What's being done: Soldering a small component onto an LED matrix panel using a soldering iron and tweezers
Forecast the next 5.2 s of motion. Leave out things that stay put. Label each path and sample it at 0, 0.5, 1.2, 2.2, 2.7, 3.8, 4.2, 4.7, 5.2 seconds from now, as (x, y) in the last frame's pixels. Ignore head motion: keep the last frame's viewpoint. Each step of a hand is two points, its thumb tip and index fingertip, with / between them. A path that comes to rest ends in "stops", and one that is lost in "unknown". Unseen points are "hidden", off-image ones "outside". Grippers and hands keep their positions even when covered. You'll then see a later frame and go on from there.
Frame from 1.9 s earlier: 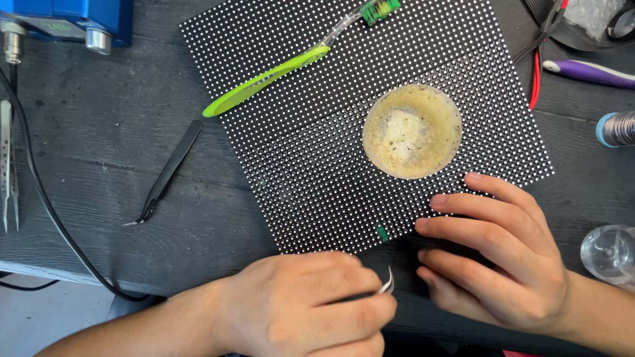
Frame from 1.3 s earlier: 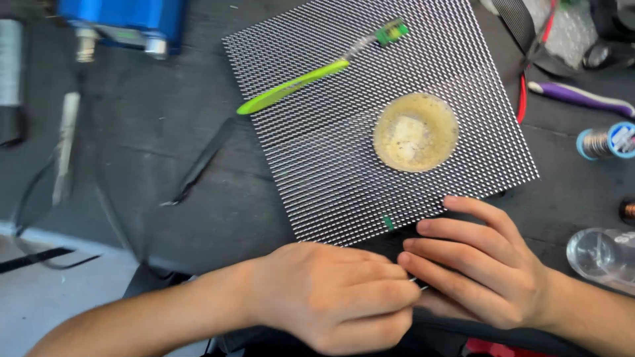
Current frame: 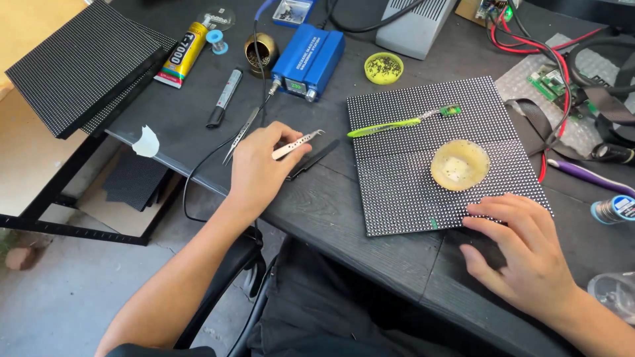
black curved-tip tweezers: (314, 159) (314, 159) (275, 143) (408, 167) (427, 187) hidden hidden hidden hidden
left hand: (308, 148)/(296, 142) (305, 153)/(293, 151) (295, 149)/(285, 143) (423, 182)/(431, 181) (428, 183)/(424, 180) (433, 193)/(429, 198) (431, 191)/(431, 203) (455, 217)/(424, 218) (459, 213)/(433, 222)
right hand: (465, 241)/(468, 222) (457, 246)/(459, 219) (450, 244)/(451, 214) (448, 224)/(445, 191) (444, 217)/(443, 191) (446, 215)/(443, 195) (446, 218)/(446, 206) (457, 216)/(458, 214) (452, 225)/(452, 207)

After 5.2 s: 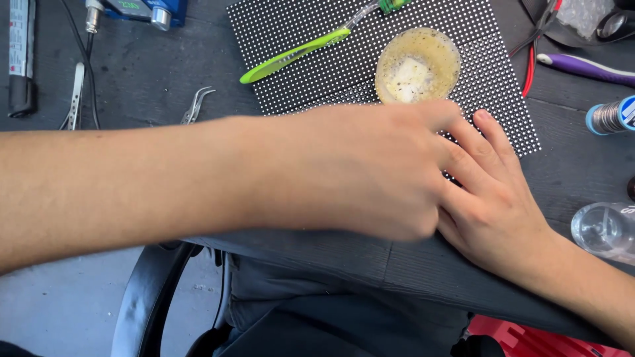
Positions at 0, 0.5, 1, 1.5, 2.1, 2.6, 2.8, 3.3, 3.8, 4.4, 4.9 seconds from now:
left hand: (431, 181)/(395, 198) (378, 173)/(381, 179) (374, 169)/(372, 175) (395, 162)/(377, 191) (427, 199)/(403, 208) (377, 179)/(379, 190) (376, 173)/(389, 188) (378, 174)/(381, 185) (420, 165)/(381, 192) (374, 147)/(372, 177) (384, 162)/(379, 179)
right hand: (421, 189)/(419, 161) (412, 186)/(406, 153) (410, 185)/(404, 152) (415, 188)/(420, 167) (427, 194)/(430, 163) (409, 192)/(402, 153) (408, 192)/(399, 151) (409, 190)/(400, 152) (421, 193)/(423, 170) (410, 195)/(405, 159) (412, 193)/(406, 161)

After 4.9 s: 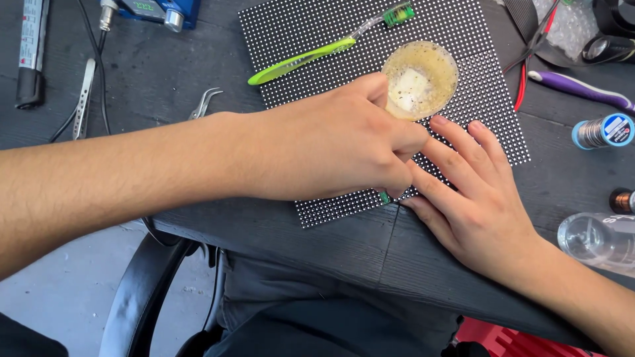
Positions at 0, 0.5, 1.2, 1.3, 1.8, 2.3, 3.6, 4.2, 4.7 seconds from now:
black curved-tip tweezers: hidden hidden hidden hidden (203, 113) (204, 116) hidden (311, 197) (317, 188)
round yellowish flux tub: (418, 80) (418, 80) (418, 80) (418, 80) (418, 80) (418, 80) (383, 150) (381, 160) (377, 159)
left hand: (383, 165)/(379, 181) (419, 193)/(392, 203) (337, 137)/(368, 135) (292, 130)/(306, 116) (214, 109)/(212, 82) (217, 108)/(215, 102) (258, 222)/(266, 192) (309, 188)/(324, 186) (302, 189)/(335, 179)
right hand: (408, 196)/(403, 165) (423, 191)/(420, 168) (416, 199)/(402, 158) (411, 196)/(401, 155) (400, 193)/(401, 149) (405, 191)/(407, 149) (359, 183)/(391, 112) (372, 191)/(391, 145) (370, 188)/(390, 148)

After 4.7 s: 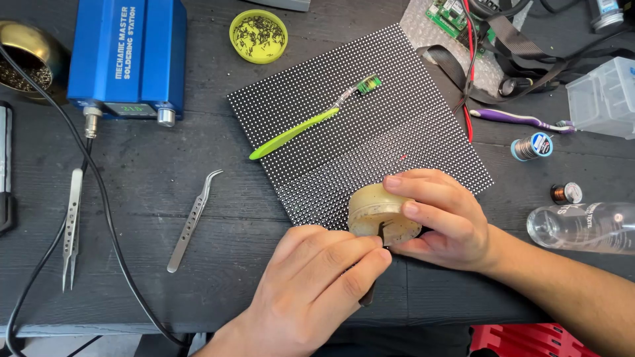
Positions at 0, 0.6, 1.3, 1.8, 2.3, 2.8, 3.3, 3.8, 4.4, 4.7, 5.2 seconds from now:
black curved-tip tweezers: (374, 266) (375, 273) (393, 305) (349, 274) (374, 270) (379, 265) (378, 264) (375, 264) (376, 263) (370, 267) (389, 289)
round yellowish flux tub: (384, 214) (371, 212) (376, 216) (376, 216) (383, 218) (382, 220) (382, 220) (381, 221) (381, 220) (382, 222) (436, 151)
left hand: (363, 271)/(385, 254) (367, 288)/(381, 277) (387, 344)/(402, 327) (361, 296)/(365, 275) (375, 273)/(387, 267) (377, 271)/(388, 265) (373, 272)/(388, 265) (374, 275)/(384, 258) (368, 271)/(385, 265) (368, 270)/(381, 269) (396, 287)/(400, 289)
right hand: (391, 244)/(409, 211) (372, 254)/(382, 189) (449, 261)/(430, 254) (380, 262)/(394, 171) (387, 251)/(405, 204) (385, 250)/(404, 208) (385, 254)/(403, 207) (386, 254)/(403, 207) (383, 253)/(402, 206) (384, 255)/(401, 204) (425, 181)/(452, 127)

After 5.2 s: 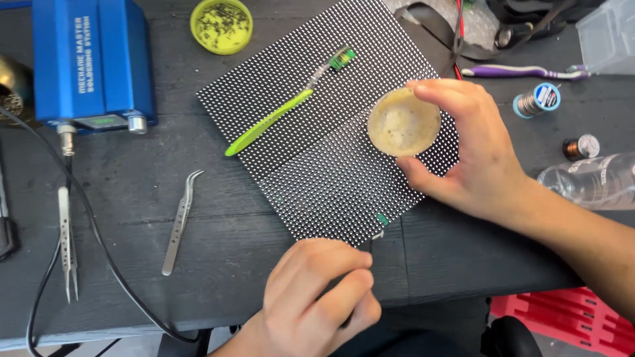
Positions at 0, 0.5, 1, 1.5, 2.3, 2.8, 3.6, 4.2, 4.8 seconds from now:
black curved-tip tweezers: (355, 278) (365, 249) (367, 247) (361, 244) (348, 242) (337, 249) (358, 270) (367, 254) (368, 255)
round yellowish flux tub: (404, 122) (409, 111) (409, 111) (409, 111) (409, 111) (409, 111) (398, 163) (386, 199) (385, 201)
left hand: (363, 275)/(365, 277) (375, 252)/(378, 250) (379, 252)/(378, 248) (372, 255)/(372, 248) (356, 257)/(354, 247) (347, 264)/(340, 252) (367, 286)/(356, 272) (372, 264)/(376, 256) (369, 258)/(377, 257)
right hand: (402, 156)/(421, 93) (437, 313)/(438, 270) (423, 320)/(445, 288) (415, 319)/(439, 284) (398, 326)/(418, 290) (415, 323)/(430, 286) (398, 191)/(419, 122) (398, 227)/(406, 185) (398, 229)/(406, 190)

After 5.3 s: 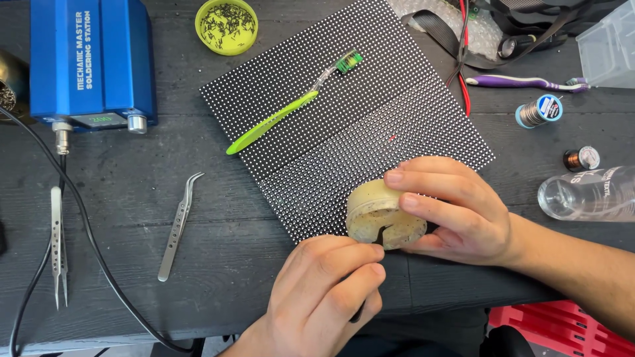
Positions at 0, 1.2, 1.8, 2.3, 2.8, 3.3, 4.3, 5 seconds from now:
black curved-tip tweezers: (370, 268) (358, 261) (344, 268) (329, 265) (336, 263) (333, 263) (338, 258) (273, 221)
round yellowish flux tub: (386, 213) (417, 139) stops
left hand: (370, 270)/(380, 271) (370, 250)/(371, 247) (360, 260)/(360, 256) (339, 261)/(337, 262) (338, 255)/(341, 262) (338, 255)/(340, 262) (345, 257)/(343, 257) (279, 220)/(275, 227)
right hand: (399, 240)/(409, 201) (412, 312)/(442, 285) (394, 315)/(429, 288) (431, 347)/(423, 291) (398, 340)/(430, 299) (408, 324)/(427, 295) (415, 333)/(421, 282) (422, 231)/(457, 123)

